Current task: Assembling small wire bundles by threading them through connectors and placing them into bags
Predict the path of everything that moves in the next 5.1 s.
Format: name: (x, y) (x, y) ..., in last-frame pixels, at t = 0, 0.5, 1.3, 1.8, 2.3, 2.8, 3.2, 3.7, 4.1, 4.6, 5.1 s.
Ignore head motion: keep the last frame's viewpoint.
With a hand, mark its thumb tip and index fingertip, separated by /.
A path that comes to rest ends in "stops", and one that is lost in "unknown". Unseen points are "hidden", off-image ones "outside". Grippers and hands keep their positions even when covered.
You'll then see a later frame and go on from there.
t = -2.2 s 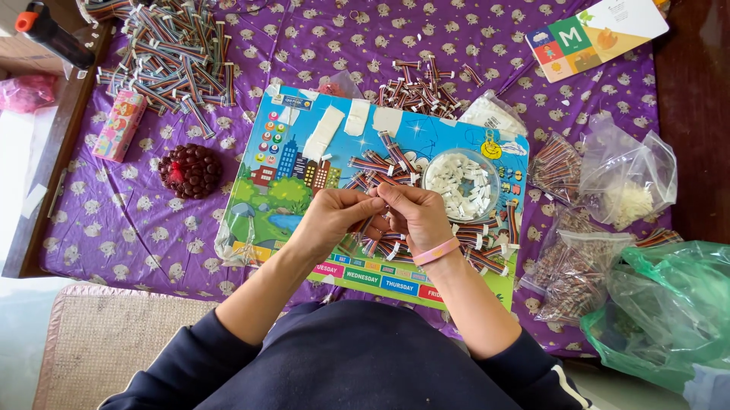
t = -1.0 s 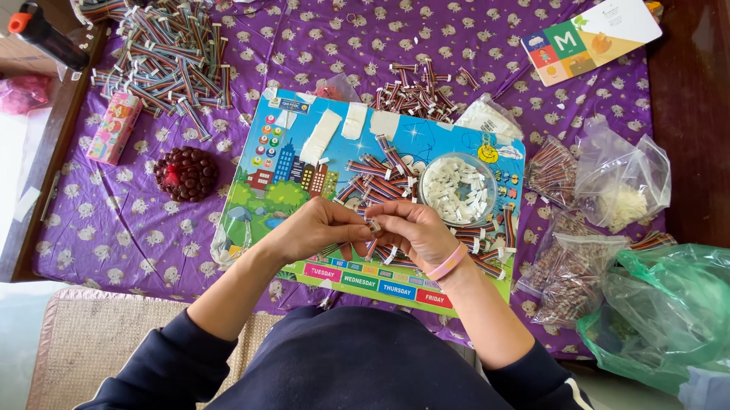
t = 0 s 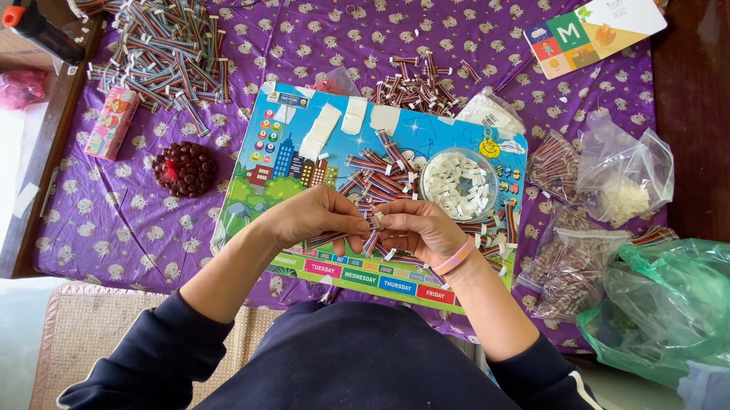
clear round tub of white connectors: (459, 184) (459, 184) (459, 184) (459, 184) (459, 184) (459, 184) (458, 183) (467, 155) (341, 181) (299, 207) (315, 193)
bunch of striped wires with white connectors: (395, 190) (395, 190) (395, 190) (395, 190) (395, 190) (395, 190) (395, 190) (395, 190) (395, 190) (415, 214) (409, 210)
short striped ribbon wire: (371, 223) (369, 225) (366, 222) (364, 220) (366, 217) (371, 214) (383, 199) hidden hidden hidden hidden
left hand: (368, 230)/(369, 236) (366, 233)/(365, 238) (366, 232)/(367, 237) (365, 227)/(364, 241) (363, 221)/(366, 241) (366, 219)/(371, 235) (388, 208)/(391, 199) (424, 182)/(412, 165) (311, 207)/(309, 192) (274, 229)/(267, 225) (389, 208)/(408, 142)
right hand: (387, 222)/(378, 214) (382, 226)/(374, 218) (373, 223)/(374, 215) (365, 226)/(366, 218) (371, 219)/(371, 212) (376, 220)/(375, 213) (484, 185)/(499, 177) (499, 174)/(495, 174) (427, 174)/(436, 168) (447, 253)/(493, 201) (416, 275)/(453, 214)

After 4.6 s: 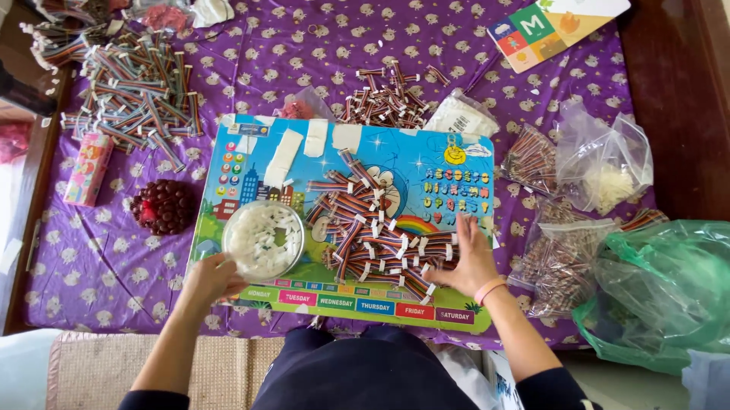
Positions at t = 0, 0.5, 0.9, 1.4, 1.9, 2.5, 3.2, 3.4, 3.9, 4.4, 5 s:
clear round tub of white connectors: (263, 239) (273, 225) (273, 225) (273, 225) (273, 225) (273, 225) (261, 241) (278, 236) (289, 183) (297, 181) (297, 181)
bunch of striped wires with white connectors: (374, 236) (377, 224) (383, 216) (393, 111) (357, 106) stops
clear zip bag: (566, 265) (566, 265) (566, 265) (566, 265) (566, 265) (566, 265) (572, 259) (570, 266) (568, 275) (389, 262) (386, 256)
large bunch of striped ribbon wires: (563, 273) (563, 273) (563, 273) (563, 273) (563, 273) (563, 273) (564, 275) (561, 276) (553, 279) (391, 272) (393, 257)
left hand: (240, 264)/(235, 260) (354, 230)/(368, 160) (361, 253)/(375, 180) (380, 155)/(379, 99) (380, 122)/(377, 88) (383, 163)/(402, 139) (226, 253)/(221, 251) (248, 254)/(243, 248) (262, 200)/(245, 187) (375, 265)/(368, 269) (334, 249)/(331, 250)
right hand: (414, 271)/(459, 210) (391, 295)/(422, 227) (392, 256)/(419, 206) (396, 151)/(418, 115) (413, 69)/(433, 65) (449, 255)/(455, 230) (557, 250)/(554, 256) (568, 253)/(567, 257) (644, 302)/(635, 295) (396, 298)/(384, 305) (338, 265)/(340, 265)

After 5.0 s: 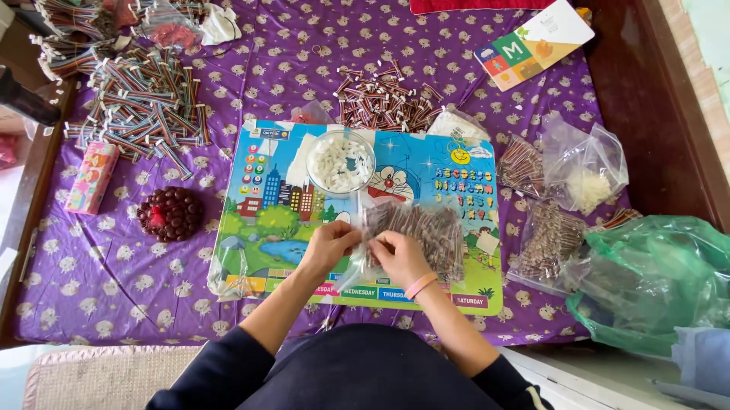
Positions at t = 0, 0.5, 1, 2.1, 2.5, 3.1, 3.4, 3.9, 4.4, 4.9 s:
clear zip bag: (411, 239) (408, 241) (406, 242) (406, 241) (403, 244) (401, 243) (399, 252) (438, 244) (432, 223) (437, 223)
bunch of striped ribbon wires: hidden hidden hidden hidden hidden (380, 240) (397, 246) (353, 227) (345, 223) (333, 225)
large bunch of striped ribbon wires: (420, 237) (420, 239) (418, 239) (420, 239) (422, 239) (423, 240) (426, 246) (449, 245) (429, 222) (421, 221)
left hand: (362, 234)/(358, 236) (354, 244)/(357, 244) (357, 255)/(352, 241) (350, 252)/(351, 243) (322, 249)/(321, 247) (393, 229)/(370, 234) (413, 243)/(393, 239) (374, 226)/(354, 220) (362, 211)/(332, 200) (383, 228)/(366, 225)
right hand: (368, 248)/(368, 249) (357, 247)/(365, 257) (355, 244)/(354, 251) (354, 246)/(357, 254) (358, 238)/(360, 246) (448, 222)/(449, 232) (455, 233)/(452, 237) (512, 235)/(514, 238) (492, 198)/(491, 205) (495, 191)/(491, 203)

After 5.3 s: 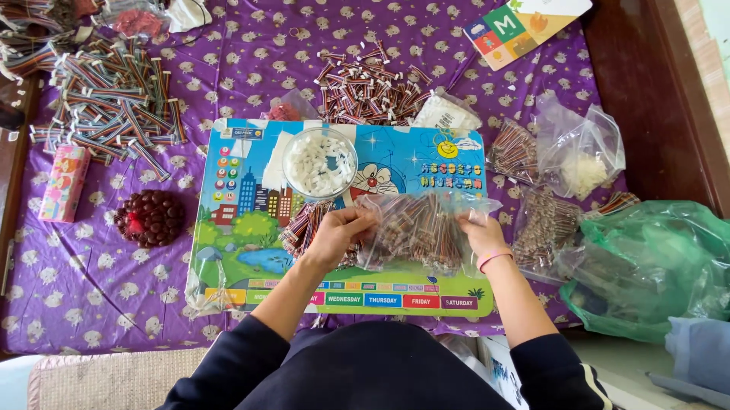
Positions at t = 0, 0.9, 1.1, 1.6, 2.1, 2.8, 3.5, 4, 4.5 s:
clear zip bag: (420, 231) (420, 237) (420, 242) (415, 235) (423, 231) (499, 237) (522, 241) stops
large bunch of striped ribbon wires: (417, 231) (429, 234) (430, 239) (421, 235) (413, 230) (390, 223) (420, 217) (369, 229) (369, 229)
white paper label: hidden hidden hidden hidden hidden (444, 215) (466, 194) stops
left hand: (373, 218)/(376, 222) (408, 238)/(417, 233) (432, 246)/(442, 225) (432, 253)/(442, 237) (438, 258)/(442, 236) (424, 244)/(412, 225) (400, 238)/(399, 207) (318, 254)/(319, 246) (276, 265)/(277, 260)
right hand: (454, 225)/(454, 220) (455, 223)/(456, 227) (452, 222)/(452, 226) (467, 209)/(471, 217) (479, 199)/(480, 203) (565, 211)/(566, 222) (559, 256)/(542, 280) (340, 176)/(333, 169) (303, 194)/(306, 180)

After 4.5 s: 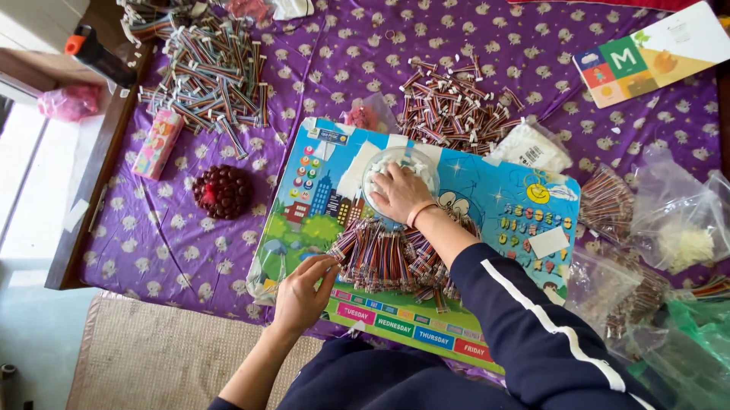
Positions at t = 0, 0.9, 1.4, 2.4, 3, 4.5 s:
handful of white connectors: (401, 173) (435, 170) (419, 288) hidden (436, 309) hidden
short striped ribbon wire: hidden hidden hidden (399, 263) (404, 272) (418, 260)
left hand: (337, 269)/(338, 263) (404, 260)/(404, 253) (396, 273)/(399, 249) (404, 259)/(403, 262) (406, 274)/(404, 275) (429, 247)/(436, 254)
right hand: (372, 194)/(377, 179) (436, 152)/(427, 151) (401, 257)/(395, 268) (431, 296)/(430, 293) (434, 316)/(437, 309) (428, 280)/(420, 280)

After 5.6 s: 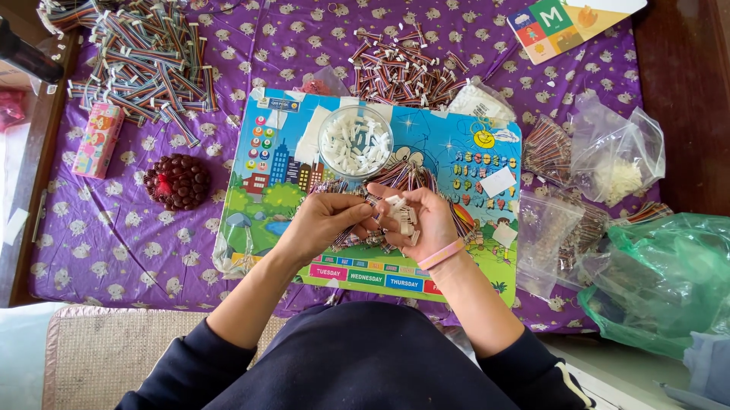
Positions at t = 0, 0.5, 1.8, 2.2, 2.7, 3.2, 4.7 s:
handful of white connectors: (401, 216) (392, 222) (409, 239) (412, 241) (409, 225) (400, 226) (419, 226)
short striped ribbon wire: (372, 213) (368, 220) (362, 225) (364, 225) (361, 229) (366, 224) (285, 185)
left hand: (374, 209)/(379, 212) (376, 217)/(381, 224) (361, 231)/(365, 235) (362, 233)/(364, 236) (361, 236)/(365, 236) (364, 229)/(366, 242) (351, 222)/(342, 213)
right hand: (401, 190)/(369, 186) (382, 204)/(376, 197) (383, 226)/(375, 214) (383, 228)/(376, 217) (380, 226)/(374, 219) (368, 229)/(370, 221) (406, 198)/(398, 204)

